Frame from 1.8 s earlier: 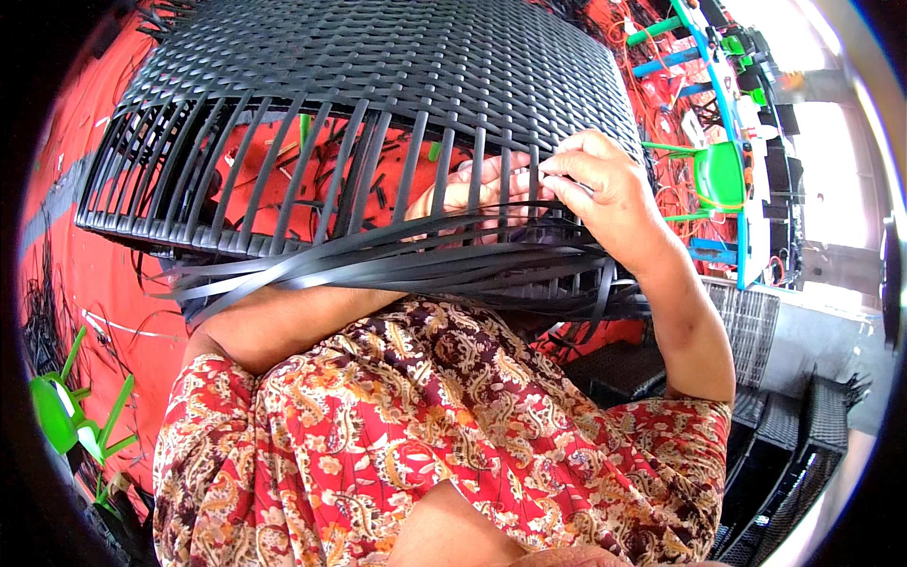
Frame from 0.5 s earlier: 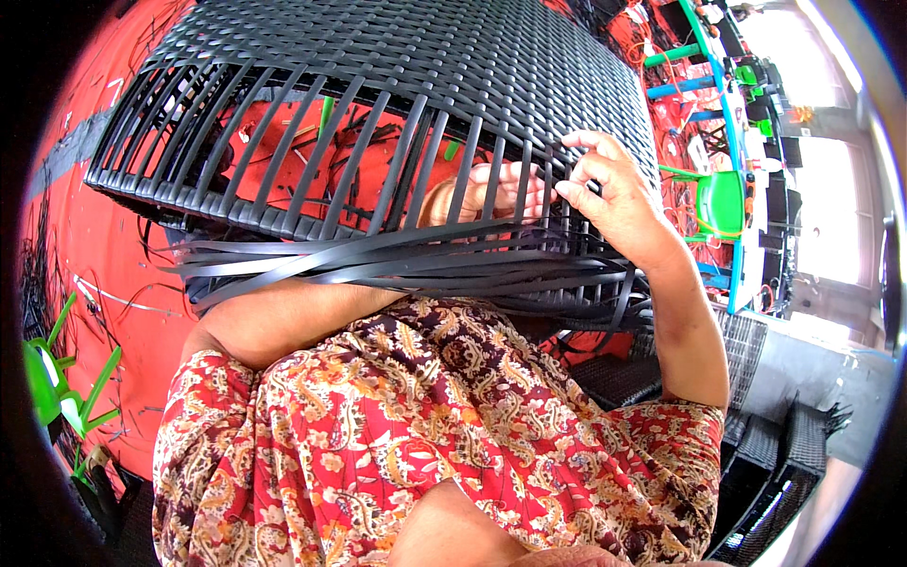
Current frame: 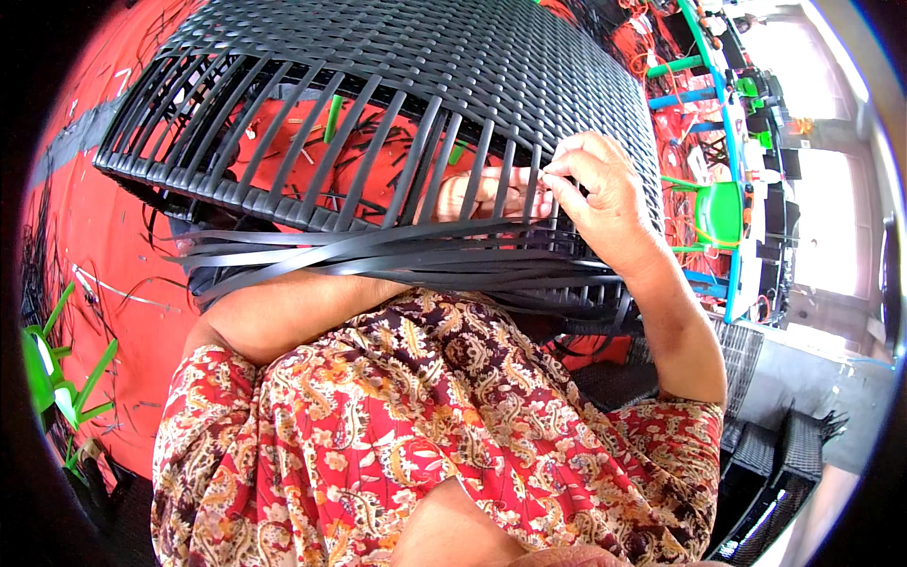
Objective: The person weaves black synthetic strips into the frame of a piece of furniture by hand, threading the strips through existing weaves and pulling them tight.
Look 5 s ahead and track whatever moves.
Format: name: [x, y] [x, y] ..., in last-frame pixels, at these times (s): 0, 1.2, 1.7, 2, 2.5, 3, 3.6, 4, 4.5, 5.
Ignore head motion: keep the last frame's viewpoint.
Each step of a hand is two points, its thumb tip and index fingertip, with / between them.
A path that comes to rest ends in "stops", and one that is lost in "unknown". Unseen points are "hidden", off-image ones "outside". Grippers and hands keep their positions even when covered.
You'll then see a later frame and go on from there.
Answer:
black synthetic weaving strip: [543, 174] [548, 161] [546, 171] [546, 164] [520, 153] [522, 129] [502, 147] [493, 144] [480, 124] [488, 108]
left hand: [509, 180]/[537, 185] [505, 172]/[528, 170] [494, 163]/[510, 160] [502, 169]/[520, 171] [503, 165]/[531, 168] [467, 147]/[497, 139] [463, 153]/[501, 161] [466, 156]/[502, 163] [471, 158]/[506, 162] [450, 151]/[479, 147]
right hand: [556, 176]/[563, 171] [558, 166]/[557, 170] [552, 175]/[560, 179] [548, 169]/[550, 157] [532, 164]/[532, 156] [527, 123]/[525, 123] [503, 146]/[509, 149] [502, 153]/[507, 150] [478, 132]/[473, 128] [485, 90]/[487, 89]

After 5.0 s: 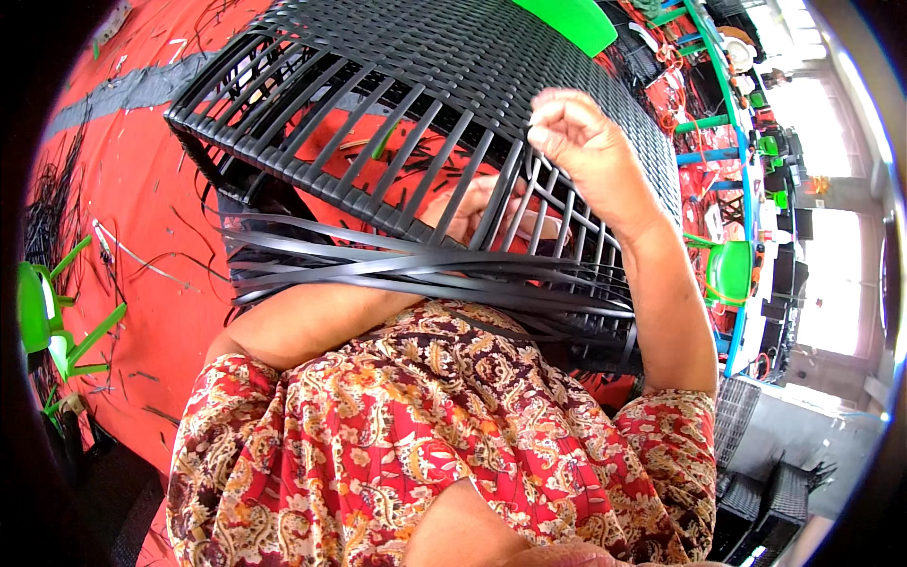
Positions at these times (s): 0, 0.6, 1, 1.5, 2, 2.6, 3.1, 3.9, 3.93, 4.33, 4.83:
black synthetic weaving strip: [533, 149] [514, 157] [506, 157] [480, 138] [469, 108] [473, 133] [449, 108] [455, 94] [457, 94] [447, 103] [428, 104]
left hand: [491, 184]/[516, 184] [467, 156]/[489, 143] [460, 171]/[474, 147] [459, 178]/[472, 142] [418, 142]/[451, 119] [424, 148]/[447, 119] [429, 132]/[457, 109] [370, 123]/[407, 91] [370, 123]/[408, 91] [370, 127]/[405, 91] [377, 125]/[402, 99]
right hand: [533, 132]/[534, 131] [531, 158]/[535, 166] [513, 159]/[520, 166] [490, 144]/[491, 142] [478, 114]/[475, 111] [479, 137]/[498, 147] [455, 120]/[449, 101] [456, 85]/[459, 83] [455, 85]/[458, 83] [457, 96]/[448, 98] [434, 108]/[453, 103]

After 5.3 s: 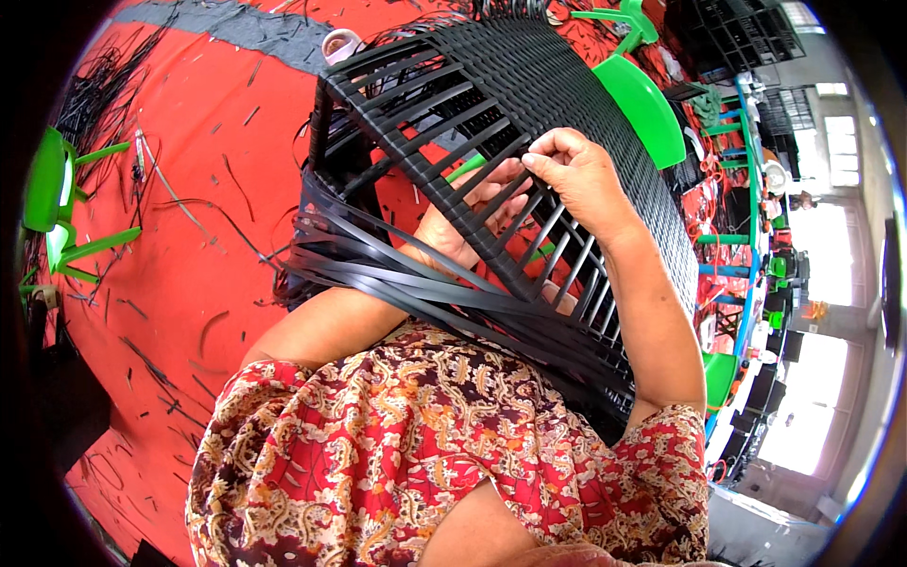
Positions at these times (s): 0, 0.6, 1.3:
black synthetic weaving strip: [524, 156] [518, 152] [479, 121]
left hand: [490, 179]/[510, 161] [457, 139]/[485, 132] [454, 138]/[473, 124]
right hand: [527, 161]/[530, 160] [529, 151]/[538, 158] [485, 126]/[489, 125]

